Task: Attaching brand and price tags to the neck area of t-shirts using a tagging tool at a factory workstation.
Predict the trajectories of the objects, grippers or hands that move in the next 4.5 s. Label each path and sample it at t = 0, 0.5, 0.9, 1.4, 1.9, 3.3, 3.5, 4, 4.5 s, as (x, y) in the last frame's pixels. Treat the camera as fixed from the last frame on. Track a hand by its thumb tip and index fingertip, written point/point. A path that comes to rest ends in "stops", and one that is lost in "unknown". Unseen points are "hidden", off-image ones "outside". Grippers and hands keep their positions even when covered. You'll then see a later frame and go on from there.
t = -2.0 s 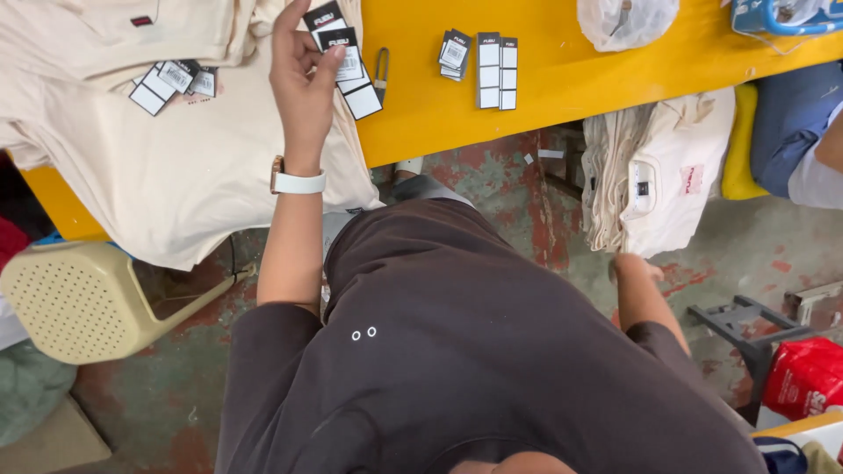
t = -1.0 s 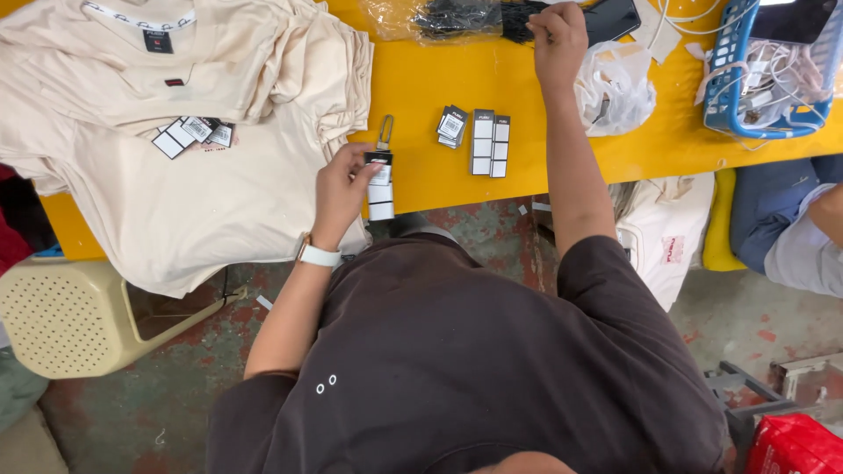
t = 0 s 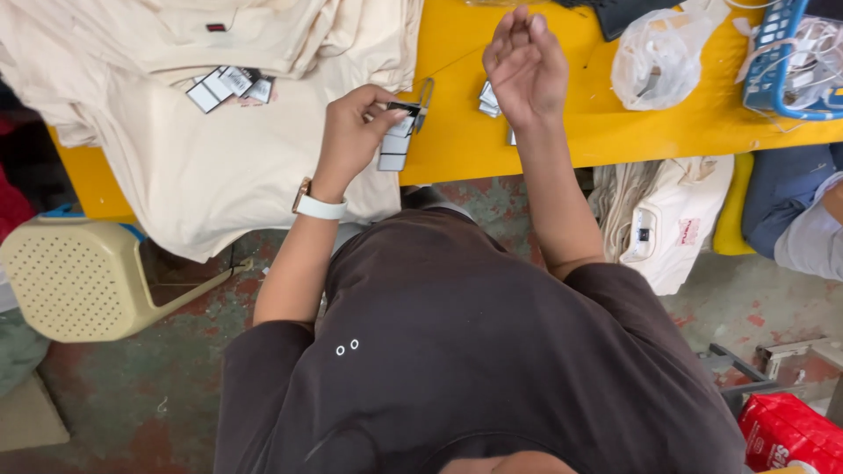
black and white hang tag set: (396, 137) (308, 128) (254, 139) (211, 140) hidden (122, 72) stops
black tag string: (458, 58) (347, 95) (275, 112) (228, 116) hidden (229, 1) (255, 31) (267, 41) (262, 46)
cream t-shirt: (217, 29) (217, 29) (217, 29) (217, 29) (217, 29) (210, 21) (226, 6) (205, 14) (205, 14)
left hand: (401, 112)/(396, 103) (316, 101)/(310, 81) (266, 113)/(263, 98) (227, 117)/(229, 107) (222, 110)/(227, 112) (179, 2)/outside (230, 22)/(219, 25) (197, 22)/(197, 29) (190, 28)/(189, 23)
right hand: (537, 28)/(537, 27) (354, 97)/(354, 89) (279, 110)/(278, 115) (231, 113)/(233, 120) (254, 110)/(224, 86) outside (248, 0)/outside (259, 11)/outside (249, 10)/outside

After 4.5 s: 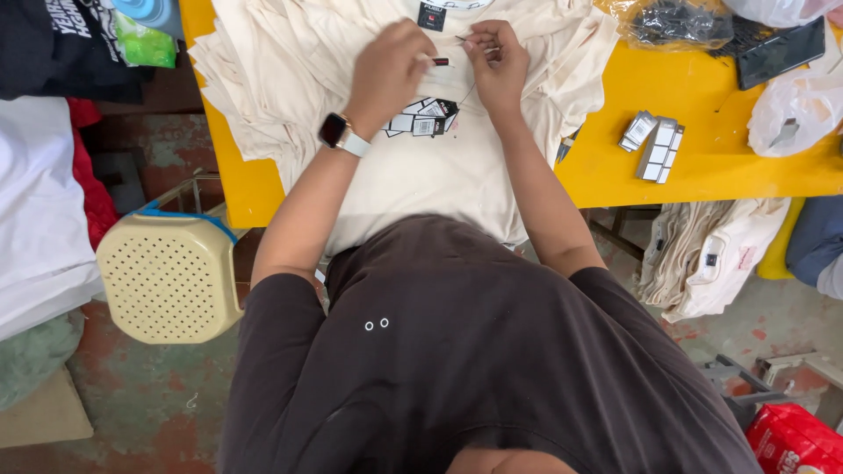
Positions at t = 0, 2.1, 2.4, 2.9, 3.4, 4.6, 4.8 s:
black and white hang tag set: (419, 122) (419, 122) (419, 122) (419, 122) (419, 122) (407, 111) (408, 112)
black tag string: (469, 76) (470, 55) (462, 68) (449, 31) (448, 29) (439, 67) (440, 53)
cream t-shirt: (441, 47) (441, 47) (441, 47) (432, 39) (432, 36) (390, 19) (390, 19)
left hand: (422, 58)/(427, 55) (411, 25)/(424, 4) (408, 4)/outside (403, 25)/(413, 20) (409, 30)/(423, 10) (430, 107)/(439, 110) (428, 106)/(437, 110)
right hand: (467, 42)/(473, 31) (495, 37)/(499, 50) (465, 38)/(469, 34) (460, 33)/(449, 29) (451, 32)/(446, 26) outside outside

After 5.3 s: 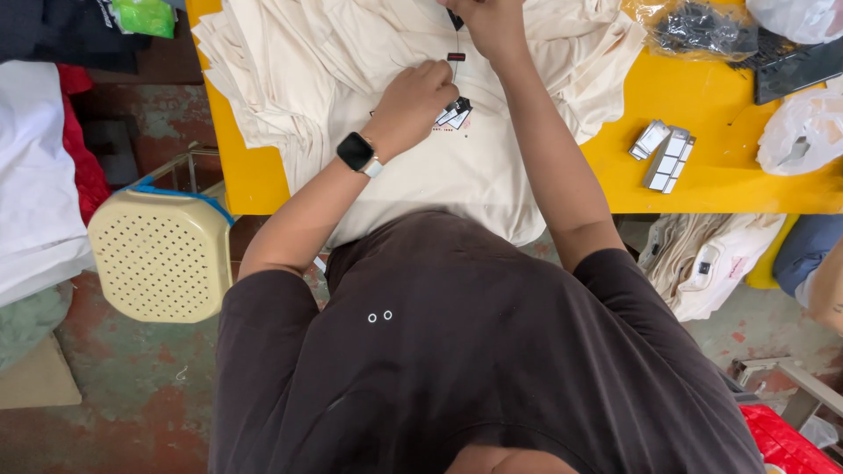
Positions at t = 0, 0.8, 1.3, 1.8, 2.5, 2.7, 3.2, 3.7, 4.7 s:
black and white hang tag set: (445, 112) (442, 111) (429, 92) (430, 91) (431, 93) (431, 95) (443, 82) (458, 102) (458, 102)
black tag string: (456, 53) (443, 34) (437, 43) (435, 46) (435, 45) (436, 45) (430, 68) (425, 88) (425, 88)
cream t-shirt: (421, 39) (421, 39) (421, 39) (421, 39) (421, 39) (421, 39) (421, 39) (470, 86) hidden
left hand: (422, 100)/(442, 102) (444, 87)/(453, 91) (430, 53)/(419, 40) (428, 44)/(413, 44) (429, 44)/(415, 45) (428, 46)/(427, 49) (454, 61)/(440, 58) (399, 29)/(385, 11) (645, 179)/(638, 179)
right hand: outside (445, 20)/(439, 22) (454, 28)/(445, 34) (458, 27)/(444, 39) (458, 30)/(439, 42) (463, 37)/(438, 44) (481, 27)/outside (524, 26)/(546, 11) (645, 159)/(685, 131)

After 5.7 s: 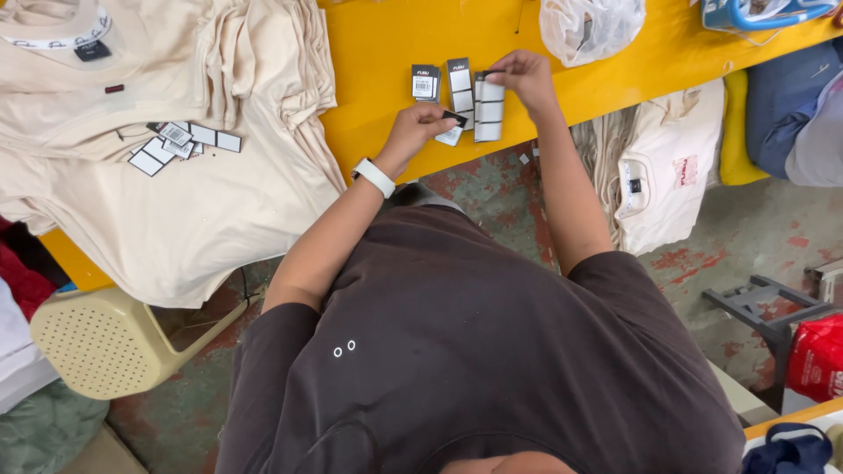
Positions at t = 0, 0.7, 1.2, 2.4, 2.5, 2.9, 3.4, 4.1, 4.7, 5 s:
small barcode price tag: (450, 129) (381, 91) (395, 89) (155, 166) (145, 160) (147, 151) (115, 160) (109, 160) hidden hidden
long black and white brand tag: (489, 107) (380, 120) (388, 119) (168, 192) (160, 189) (162, 173) (134, 186) (126, 176) hidden hidden
black tag string: hidden hidden (481, 74) hidden hidden (199, 134) (115, 152) (105, 156) (107, 149) (132, 137)
left hand: (455, 120)/(438, 128) (383, 85)/(376, 63) (397, 82)/(390, 89) (166, 155)/(152, 138) (157, 150)/(139, 133) (157, 140)/(130, 132) (128, 154)/(114, 139) (120, 154)/(111, 138) (127, 154)/(126, 137) (111, 148)/(118, 145)
right hand: (485, 76)/(492, 71) outside (466, 7)/(453, 16) (165, 160)/(171, 149) (154, 169)/(174, 139) (196, 124)/(197, 129) (115, 150)/(120, 151) (107, 154)/(111, 157) (112, 147)/(119, 153) (132, 136)/(109, 116)

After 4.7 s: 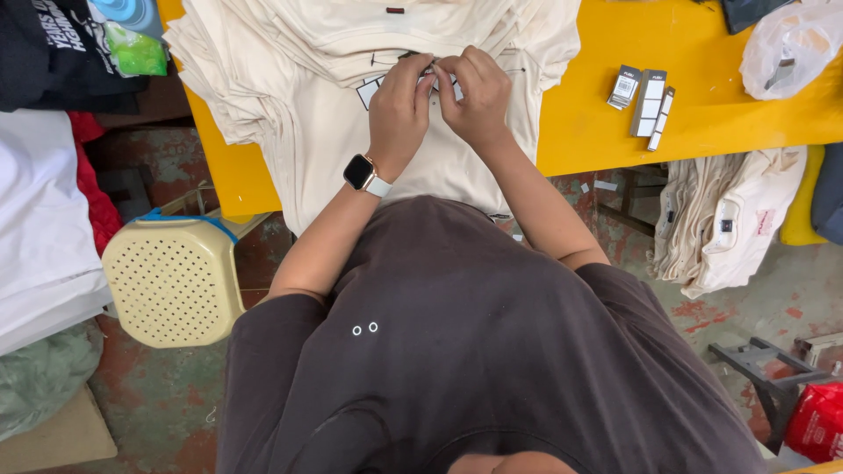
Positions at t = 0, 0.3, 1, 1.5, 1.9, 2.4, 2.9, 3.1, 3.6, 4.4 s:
small barcode price tag: hidden hidden (395, 8) (390, 14) (391, 16) (400, 26) (400, 26) (409, 19) (392, 3) (381, 12)
long black and white brand tag: hidden hidden (387, 28) (377, 44) (381, 43) (378, 48) (378, 48) (378, 47) (375, 45) (371, 41)
black tag string: (436, 63) (433, 61) outside outside outside outside outside outside outside outside
left hand: (426, 75)/(429, 59) (419, 65)/(426, 64) (399, 7)/outside (392, 10)/(382, 1) (395, 14)/(383, 4) outside outside (395, 48)/(422, 36) (395, 30)/(406, 29) outside
right hand: (444, 62)/(443, 70) (432, 60)/(428, 34) outside outside outside outside outside outside outside outside

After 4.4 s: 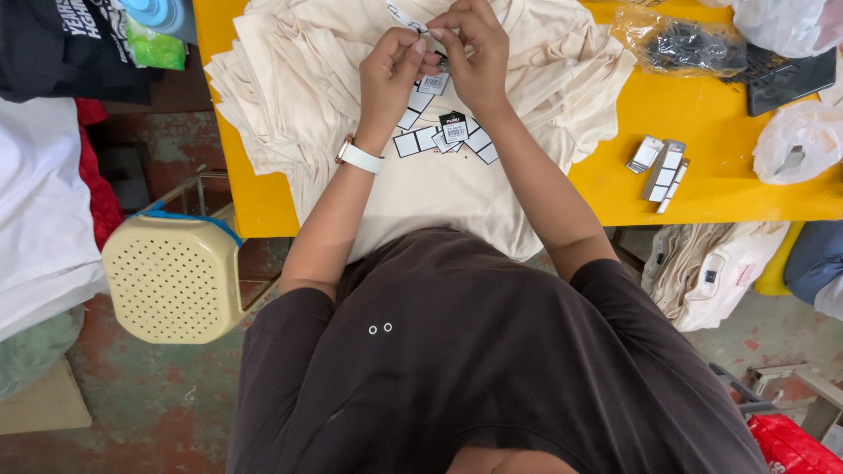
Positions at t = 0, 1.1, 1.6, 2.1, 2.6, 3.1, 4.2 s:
cream t-shirt: hidden hidden (467, 49) (438, 58) stops
small barcode price tag: (433, 79) (447, 82) (455, 120) stops
long black and white brand tag: (418, 101) (424, 105) (430, 133) stops
small barcode price tag: hidden hidden hidden hidden (661, 153) (646, 161) (670, 166)
long black and white brand tag: hidden hidden hidden hidden hidden (668, 163) (703, 121)
left hand: (420, 43)/(424, 51) (425, 54)/(429, 64) (423, 91)/(401, 50) (408, 160)/(405, 114) (626, 219)/(629, 209) (651, 156)/(646, 163) (674, 162)/(664, 162)
right hand: (436, 23)/(431, 26) (446, 39)/(435, 30) (531, 108)/(526, 111) (626, 157)/(638, 148) (652, 160)/(679, 131) (680, 169)/(705, 143) (710, 98)/(730, 94)

